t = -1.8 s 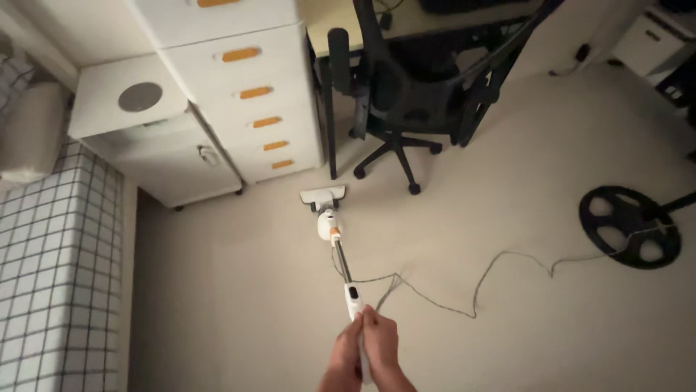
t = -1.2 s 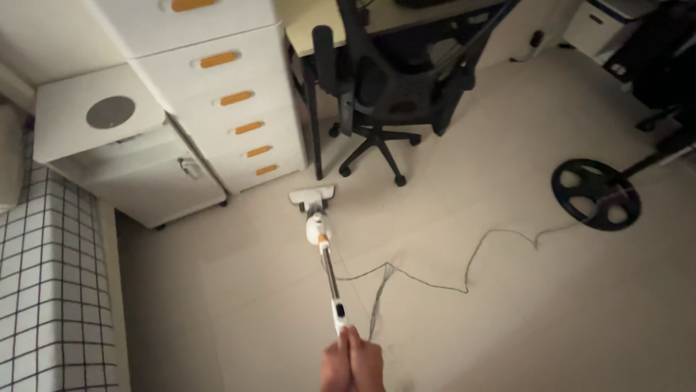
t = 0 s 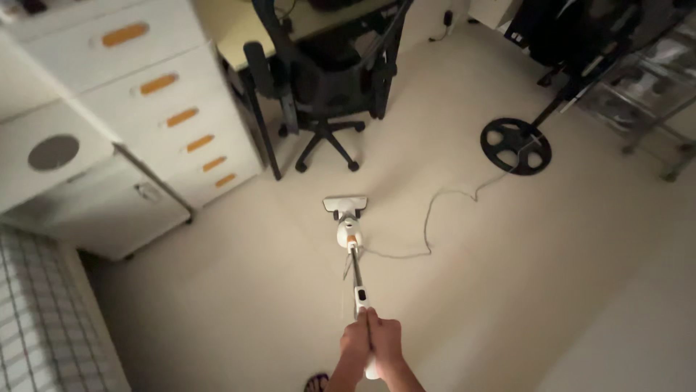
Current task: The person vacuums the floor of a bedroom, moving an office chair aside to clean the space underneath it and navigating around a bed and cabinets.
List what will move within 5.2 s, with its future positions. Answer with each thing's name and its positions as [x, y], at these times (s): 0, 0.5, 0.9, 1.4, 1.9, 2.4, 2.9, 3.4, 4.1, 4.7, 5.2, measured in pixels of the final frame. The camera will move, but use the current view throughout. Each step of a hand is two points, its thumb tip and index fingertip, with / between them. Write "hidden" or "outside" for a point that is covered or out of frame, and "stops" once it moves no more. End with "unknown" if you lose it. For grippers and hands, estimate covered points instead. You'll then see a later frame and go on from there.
white stick vacuum cleaner: [353, 254] [352, 225] [360, 237] [413, 189] [411, 163] [403, 117] [425, 105] [446, 82] [412, 49] [417, 47] [445, 68]
left hand: [362, 308]/[368, 329] [371, 281]/[366, 294] [377, 281]/[374, 296] [413, 233]/[410, 239] [408, 190]/[411, 195] [394, 139]/[397, 146] [440, 132]/[434, 141] [475, 99]/[481, 111] [442, 66]/[446, 78] [440, 58]/[449, 69] [478, 82]/[481, 92]
right hand: [372, 309]/[364, 331] [369, 286]/[366, 292] [377, 288]/[372, 291] [433, 230]/[418, 234] [420, 185]/[409, 186] [404, 136]/[394, 145] [444, 135]/[439, 146] [480, 93]/[479, 105] [445, 63]/[443, 75] [441, 63]/[440, 74] [479, 83]/[476, 93]

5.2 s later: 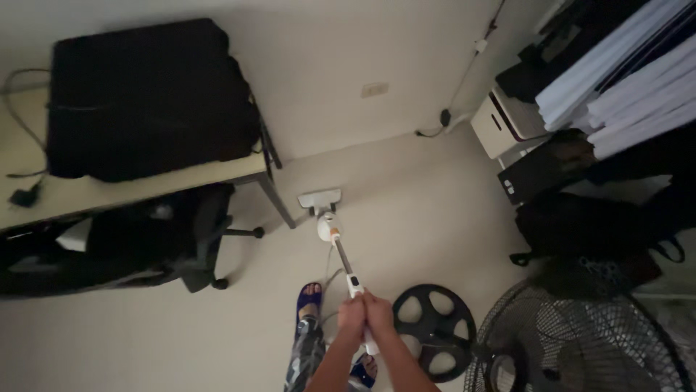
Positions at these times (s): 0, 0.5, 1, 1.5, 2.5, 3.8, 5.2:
white stick vacuum cleaner: [337, 242] [324, 215] [303, 185] [336, 249] [306, 328] [402, 195] [371, 230]
left hand: [358, 293]/[364, 302] [341, 262]/[350, 275] [315, 227]/[322, 243] [349, 288]/[353, 306] [295, 370]/[281, 375] [396, 229]/[388, 243] [364, 255]/[360, 267]
right hand: [365, 290]/[363, 295] [350, 259]/[348, 272] [322, 226]/[320, 236] [356, 294]/[350, 304] [296, 370]/[288, 372] [399, 229]/[384, 234] [368, 257]/[353, 265]

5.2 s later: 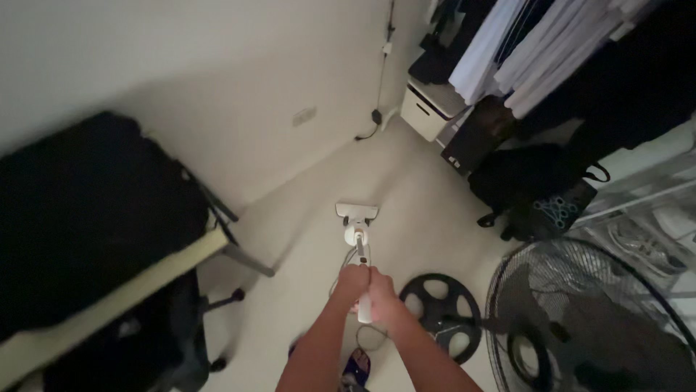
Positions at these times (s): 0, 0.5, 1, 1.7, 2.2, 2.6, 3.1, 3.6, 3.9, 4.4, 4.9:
white stick vacuum cleaner: [359, 241] [355, 288] [350, 298] [338, 220] [341, 203] [348, 255] [358, 280] [343, 257] [323, 221] [316, 205] [336, 236]
left hand: [362, 266]/[363, 279] [366, 323]/[362, 324] [367, 327]/[365, 329] [356, 249]/[364, 265] [354, 234]/[358, 247] [366, 279]/[365, 284] [382, 302]/[383, 310] [364, 275]/[374, 286] [355, 241]/[365, 253] [341, 224]/[350, 238] [370, 259]/[376, 272]
right hand: [369, 266]/[359, 280] [373, 319]/[362, 338] [370, 326]/[365, 345] [362, 242]/[357, 258] [359, 229]/[353, 240] [368, 274]/[361, 286] [387, 297]/[385, 312] [373, 274]/[376, 291] [357, 234]/[359, 250] [347, 220]/[350, 236] [379, 256]/[378, 275]

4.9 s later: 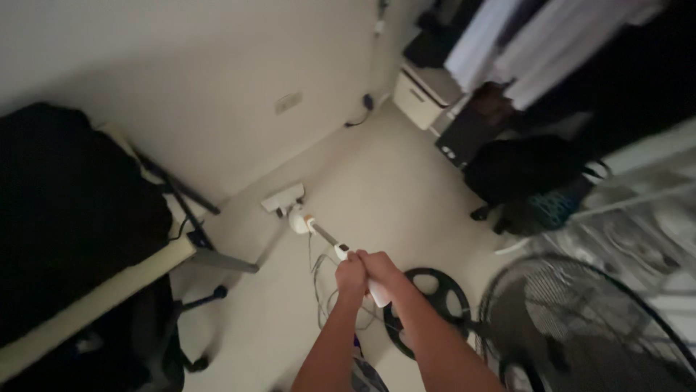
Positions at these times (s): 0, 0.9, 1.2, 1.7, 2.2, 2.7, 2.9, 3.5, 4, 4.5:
white stick vacuum cleaner: [315, 228] [402, 371] [399, 371] [366, 349] [389, 306] [440, 252] [459, 225] [470, 175] [454, 193] [428, 235]
left hand: [351, 251]/[358, 266] outside outside [351, 383]/[340, 391] [378, 336]/[359, 343] [434, 274]/[421, 280] [445, 254]/[431, 263] [445, 208]/[442, 206] [430, 228]/[423, 230] [419, 272]/[399, 280]
right hand: [357, 249]/[356, 268] outside outside [357, 391]/outside [378, 342]/[363, 342] [437, 278]/[423, 277] [451, 262]/[437, 261] [457, 205]/[438, 207] [437, 226]/[419, 227] [422, 272]/[418, 276]

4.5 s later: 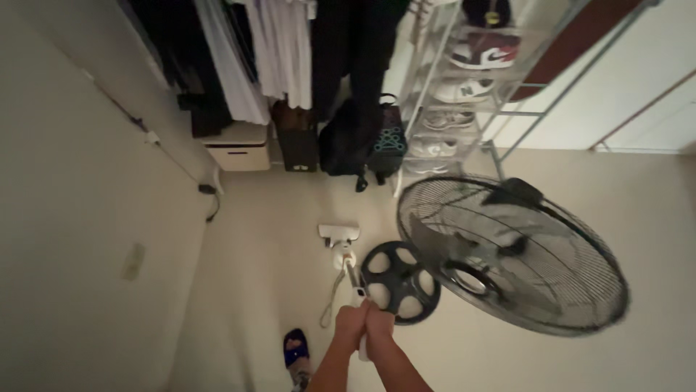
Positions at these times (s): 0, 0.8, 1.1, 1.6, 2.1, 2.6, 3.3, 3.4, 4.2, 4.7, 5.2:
white stick vacuum cleaner: [348, 266] [367, 236] [366, 225] [362, 244] [350, 277] [322, 261] [287, 200] [288, 196] [307, 243] [341, 255] [355, 238]
left hand: [368, 298]/[362, 316] [371, 268]/[361, 285] [368, 256]/[358, 269] [365, 267]/[361, 280] [356, 305]/[358, 320] [326, 292]/[321, 313] [290, 224]/[287, 250] [292, 223]/[291, 245] [321, 266]/[317, 282] [354, 277]/[341, 293] [365, 266]/[363, 285]
right hand: [370, 297]/[370, 300] [377, 272]/[368, 279] [374, 263]/[364, 273] [369, 264]/[360, 276] [367, 300]/[360, 311] [332, 292]/[322, 305] [296, 228]/[288, 239] [300, 225]/[292, 236] [327, 268]/[323, 282] [359, 276]/[359, 291] [372, 269]/[372, 284]

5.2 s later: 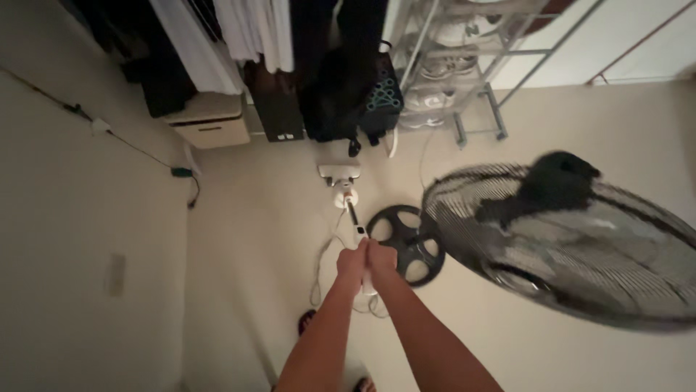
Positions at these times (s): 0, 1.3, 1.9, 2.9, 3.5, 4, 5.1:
white stick vacuum cleaner: [350, 208] [255, 309] [314, 356] outside outside outside outside
left hand: [364, 238]/[363, 257] [294, 338]/[305, 353] [360, 375]/[375, 375] outside outside outside outside
right hand: [371, 240]/[371, 254] [297, 339]/[298, 355] [370, 380]/outside outside outside outside outside

